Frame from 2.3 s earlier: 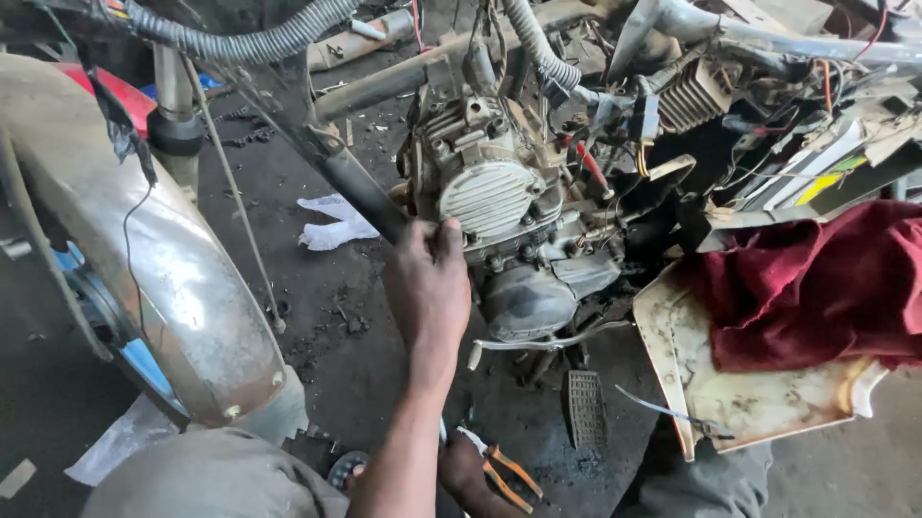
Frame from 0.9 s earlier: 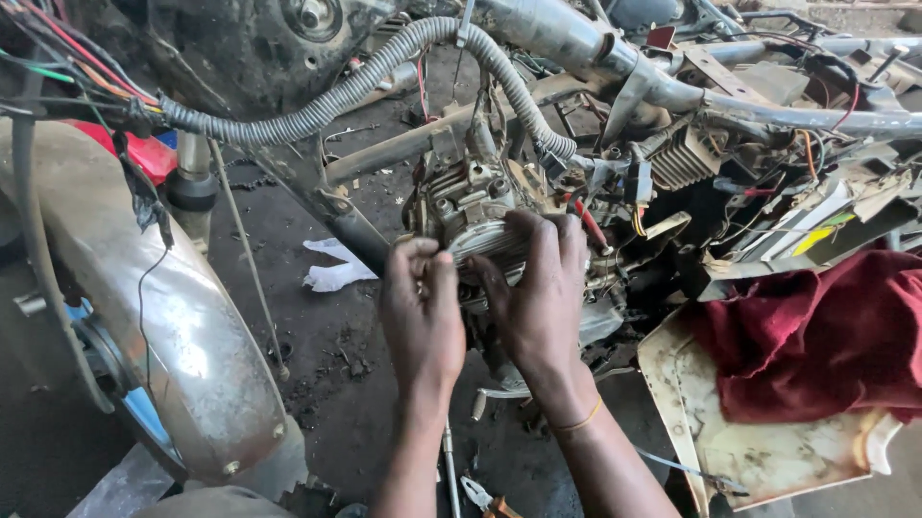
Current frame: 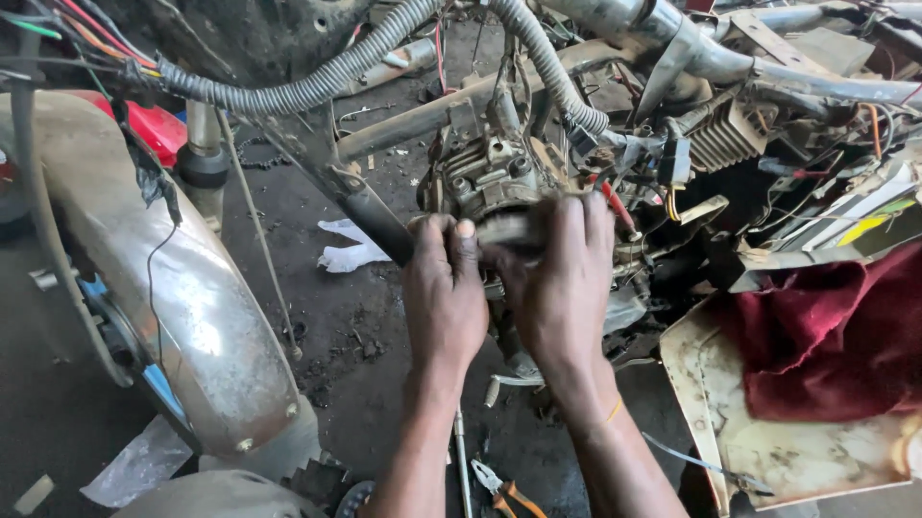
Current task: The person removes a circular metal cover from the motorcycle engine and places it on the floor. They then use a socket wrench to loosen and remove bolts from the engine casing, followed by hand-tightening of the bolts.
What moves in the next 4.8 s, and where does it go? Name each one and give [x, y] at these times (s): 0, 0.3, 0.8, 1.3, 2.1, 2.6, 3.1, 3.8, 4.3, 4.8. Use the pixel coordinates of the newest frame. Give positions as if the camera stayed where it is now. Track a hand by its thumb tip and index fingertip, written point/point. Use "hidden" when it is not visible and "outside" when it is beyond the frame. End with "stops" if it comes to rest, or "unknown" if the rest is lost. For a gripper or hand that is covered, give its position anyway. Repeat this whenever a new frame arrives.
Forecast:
round finned metal cover: [501, 230] [448, 368] hidden hidden hidden hidden [435, 447] stops
small steel bolts: hidden hidden [477, 342] [474, 339] [467, 333] [471, 322] [448, 310] [447, 316] hidden hidden
left hand: [465, 226]/[467, 235] [523, 296]/[532, 310] [472, 273]/[483, 292] [452, 273]/[465, 288] [433, 269]/[454, 283] [435, 257]/[477, 282] [418, 252]/[449, 269] [419, 256]/[447, 274] [371, 326]/[383, 334] [403, 432]/[388, 429]
right hand: [478, 254]/[540, 218] [492, 365]/[496, 361] [499, 290]/[504, 236] [487, 309]/[480, 292] [512, 332]/[498, 326] [519, 322]/[471, 331] [465, 485]/[469, 488] [455, 472]/[454, 472] [459, 473]/[457, 471] [459, 464]/[459, 457]

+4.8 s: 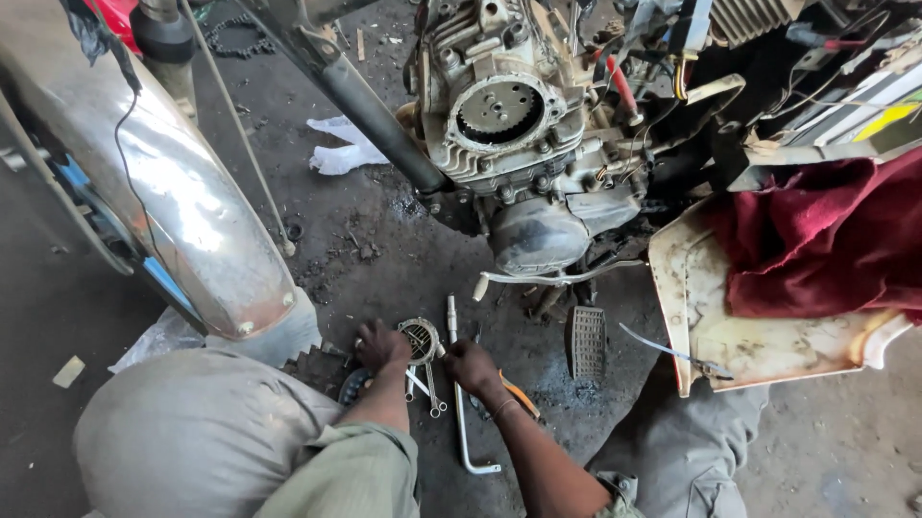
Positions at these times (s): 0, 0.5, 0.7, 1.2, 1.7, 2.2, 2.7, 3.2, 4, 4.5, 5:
round finned metal cover: [415, 341] [415, 341] [415, 341] [415, 341] [415, 341] [415, 341] [417, 317] [399, 309] stops
L-shaped socket wrench handle: [461, 414] [461, 414] [461, 414] [461, 414] [461, 414] [461, 414] [461, 414] [454, 423] [446, 409] [441, 404] [438, 381]
small steel bolts: hidden hidden hidden hidden [421, 331] [421, 331] [416, 317] [398, 307] stops
left hand: [393, 329]/[380, 326] [376, 334]/[375, 338] [394, 325]/[396, 325] [407, 311]/[412, 312] [407, 355]/[403, 365] [415, 346]/[405, 352] [418, 345]/[408, 348] [406, 333]/[406, 341] [416, 333]/[413, 344] [439, 331]/[431, 321] [414, 290]/[426, 309]
right hand: [444, 358]/[446, 352] [441, 350]/[442, 345] [437, 356]/[439, 351] [467, 359]/[469, 362] [453, 390]/[457, 398] [460, 391]/[465, 396] [463, 396]/[463, 398] [433, 360]/[439, 363] [432, 349]/[435, 351] [446, 396]/[448, 400] [436, 379]/[441, 376]

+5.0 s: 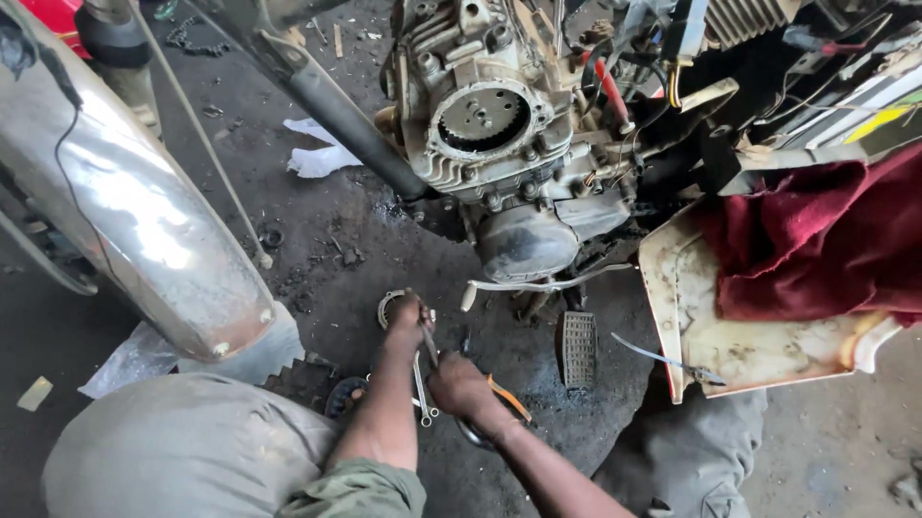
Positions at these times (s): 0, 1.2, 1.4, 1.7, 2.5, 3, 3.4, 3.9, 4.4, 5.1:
L-shaped socket wrench handle: [444, 378] [457, 425] [501, 375] [556, 164] [532, 182] [557, 164] [626, 125] [579, 100] [614, 60] [602, 59]
short steel socket: hidden hidden hidden [416, 93] [420, 106] hidden hidden hidden outside outside
left hand: [411, 286]/[424, 305] [444, 354]/[437, 356] [416, 329]/[415, 320] [403, 86]/[434, 77] [451, 129]/[413, 149] [490, 99]/[457, 96] outside outside outside/[403, 18] outside
right hand: [440, 377]/[444, 373] [468, 404]/[468, 395] [462, 376]/[478, 359] [538, 162]/[532, 190] [543, 170]/[508, 237] [557, 133]/[527, 217] outside [522, 14]/outside [890, 272]/[722, 61] outside

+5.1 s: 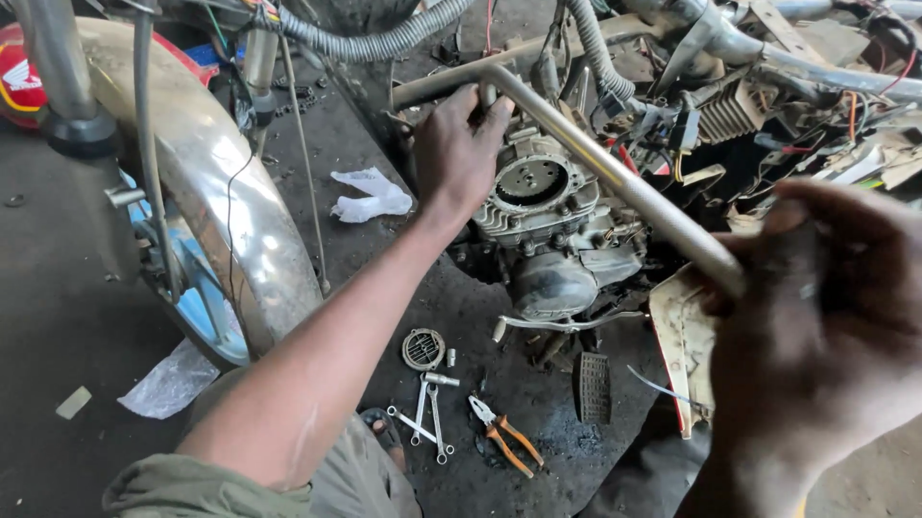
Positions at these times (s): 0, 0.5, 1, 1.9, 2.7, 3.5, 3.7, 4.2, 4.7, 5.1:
L-shaped socket wrench handle: [619, 180] [641, 40] [520, 233] [537, 213] [690, 172] [498, 219] [552, 225] [712, 70] [517, 221] [734, 49]
left hand: [504, 100]/[491, 128] [505, 114]/[492, 128] [492, 111]/[497, 126] [502, 107]/[500, 123] [563, 98]/[555, 104] [564, 98]/[552, 109] [554, 102]/[549, 122] [570, 96]/[557, 112] [565, 93]/[545, 120] [566, 98]/[553, 114]
right hand: [795, 204]/[793, 201] [836, 24]/[831, 22] [471, 379]/[509, 367] [546, 298]/[597, 295] [878, 252]/[810, 235] [401, 289]/[458, 305] [510, 301]/[518, 288] outside/[901, 55] [500, 266]/[483, 234] [921, 34]/[901, 32]

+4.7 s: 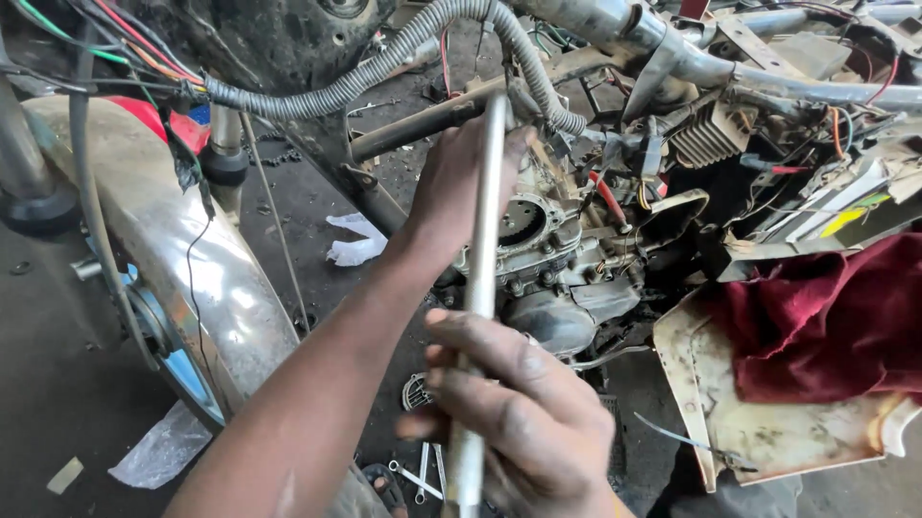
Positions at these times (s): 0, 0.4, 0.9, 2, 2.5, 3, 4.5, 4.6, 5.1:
L-shaped socket wrench handle: [483, 273] [699, 73] [516, 251] [725, 53] [483, 252] [673, 179] [626, 225] [511, 258] [471, 319]
left hand: [529, 131]/[514, 159] [531, 135]/[522, 152] [532, 132]/[519, 157] [531, 134]/[524, 150] [532, 127]/[520, 159] [525, 132]/[527, 149] [503, 137]/[495, 173] [498, 153]/[469, 201] [461, 191]/[459, 207]
right hand: [448, 338]/[427, 302] [904, 41]/[881, 41] [484, 381]/[501, 329] outside/[884, 10] [453, 367]/[451, 327] [807, 235]/[787, 219] [649, 292]/[640, 240] [511, 352]/[503, 290] [522, 304]/[533, 260]

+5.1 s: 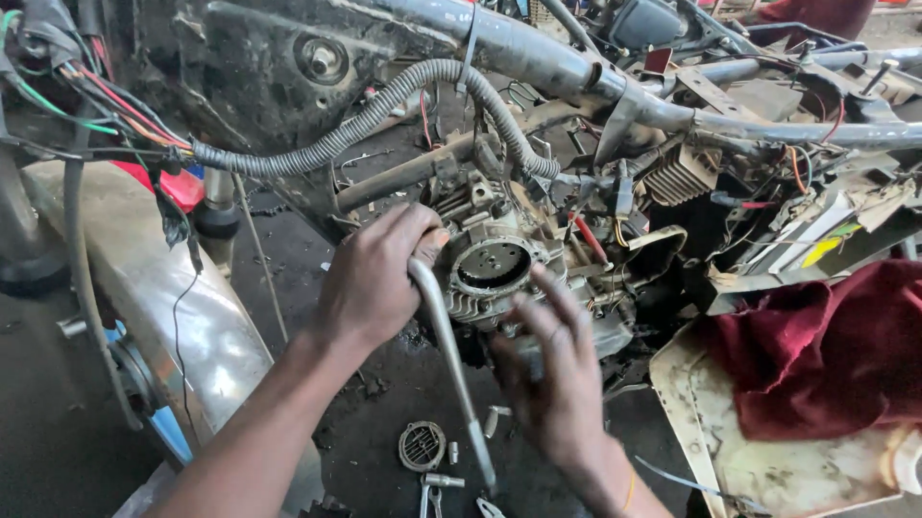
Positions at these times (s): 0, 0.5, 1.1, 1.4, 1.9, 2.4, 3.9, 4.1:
L-shaped socket wrench handle: [452, 360] [465, 329] [484, 321] [488, 323] [480, 323] [496, 316] [462, 312] [464, 317]
left hand: [438, 234]/[437, 249] [439, 242]/[442, 219] [457, 220]/[446, 221] [459, 224]/[448, 222] [450, 223]/[447, 218] [461, 218]/[443, 220] [432, 230]/[448, 224] [429, 224]/[443, 227]
right hand: [501, 342]/[507, 298] [490, 203]/[503, 199] [501, 200]/[507, 211] [497, 203]/[505, 220] [486, 199]/[495, 198] [488, 205]/[496, 199] [490, 193]/[495, 191] [489, 195]/[495, 191]

